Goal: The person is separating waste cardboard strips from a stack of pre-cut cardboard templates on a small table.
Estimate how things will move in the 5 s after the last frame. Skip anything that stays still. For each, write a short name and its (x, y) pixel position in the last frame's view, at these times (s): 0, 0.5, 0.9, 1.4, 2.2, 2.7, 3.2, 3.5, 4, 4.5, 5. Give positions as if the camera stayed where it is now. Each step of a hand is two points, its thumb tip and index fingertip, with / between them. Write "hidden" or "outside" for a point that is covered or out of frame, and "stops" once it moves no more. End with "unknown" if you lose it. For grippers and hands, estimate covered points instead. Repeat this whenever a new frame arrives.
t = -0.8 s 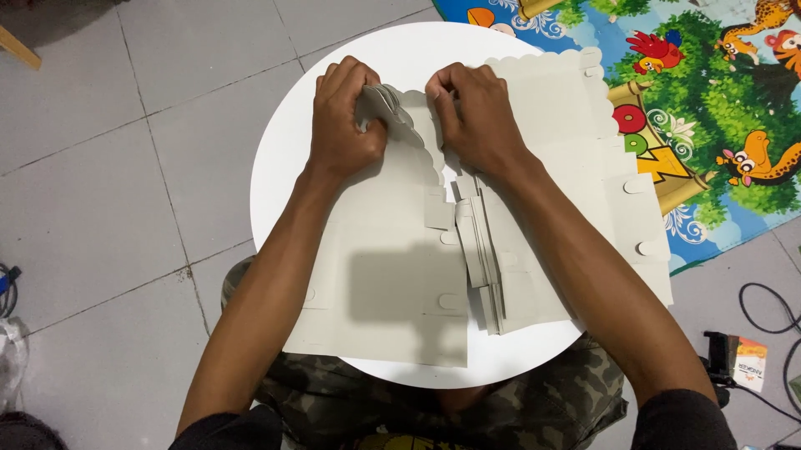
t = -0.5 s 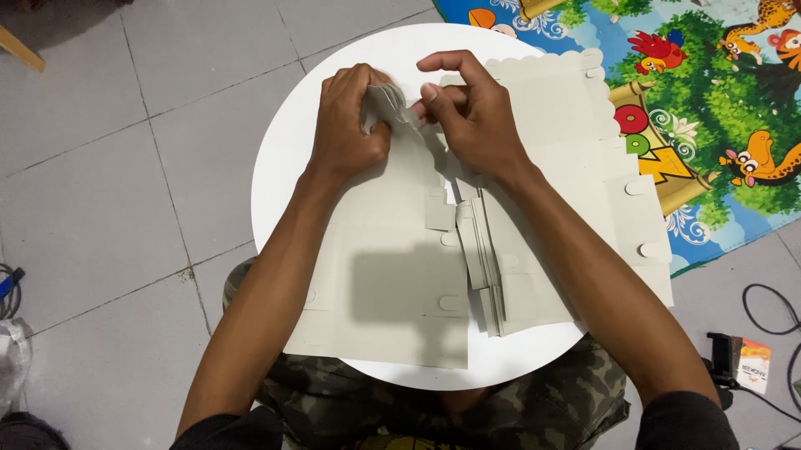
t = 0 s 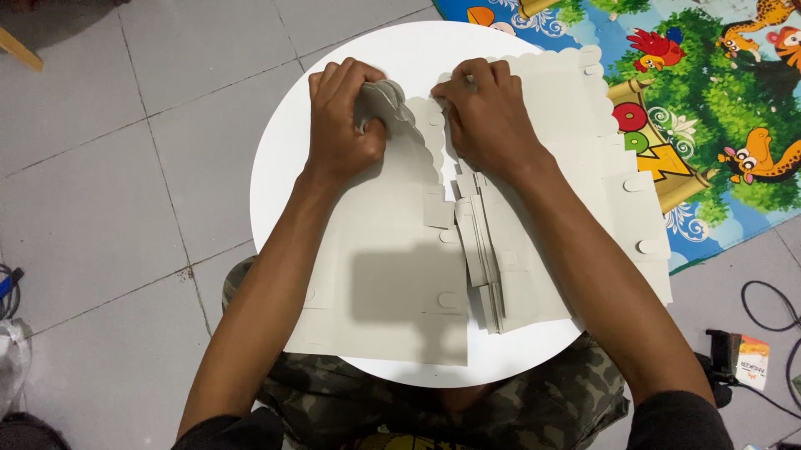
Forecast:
fanned stack of scalloped grey cardboard templates: (557, 193) (557, 193) (557, 193) (557, 193) (557, 194) (558, 194) (565, 213) (558, 220) (577, 249) outside (410, 221)
left hand: (369, 127)/(378, 93) (369, 127)/(369, 101) (370, 128)/(371, 98) (378, 129)/(387, 96) (368, 125)/(369, 96) (371, 123)/(393, 90) (372, 118)/(378, 99) (371, 118)/(378, 100) (368, 113)/(373, 97) (355, 96)/(370, 76) (260, 57)/(308, 41)
right hand: (452, 103)/(437, 90) (436, 100)/(426, 84) (434, 109)/(420, 76) (431, 87)/(439, 48) (540, 65)/(602, 43) (542, 66)/(617, 22) (556, 104)/(633, 110) (536, 119)/(602, 104) (601, 159)/(621, 140) outside (419, 123)/(459, 87)

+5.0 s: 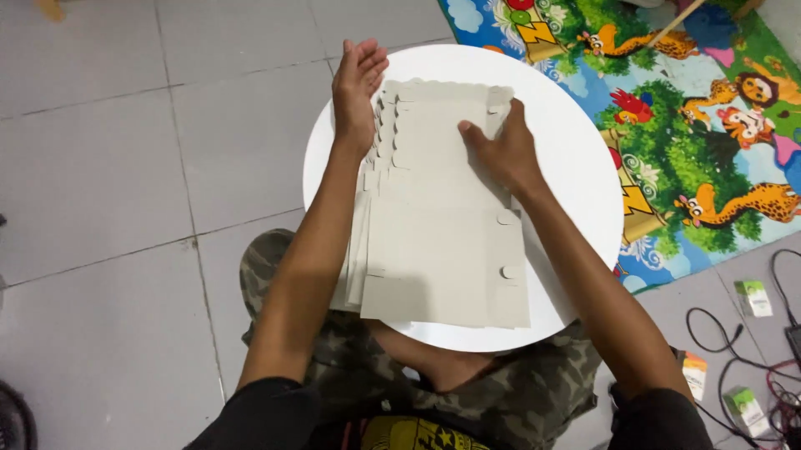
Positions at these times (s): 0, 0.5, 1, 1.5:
fanned stack of scalloped grey cardboard templates: (441, 209) (441, 214) (453, 254) (458, 243)
left hand: (346, 53)/(376, 49) (373, 143)/(360, 145) (398, 213)/(377, 207) (413, 209)/(409, 199)
right hand: (464, 126)/(495, 104) (527, 200)/(548, 180) (493, 230)/(518, 205) (501, 247)/(536, 192)

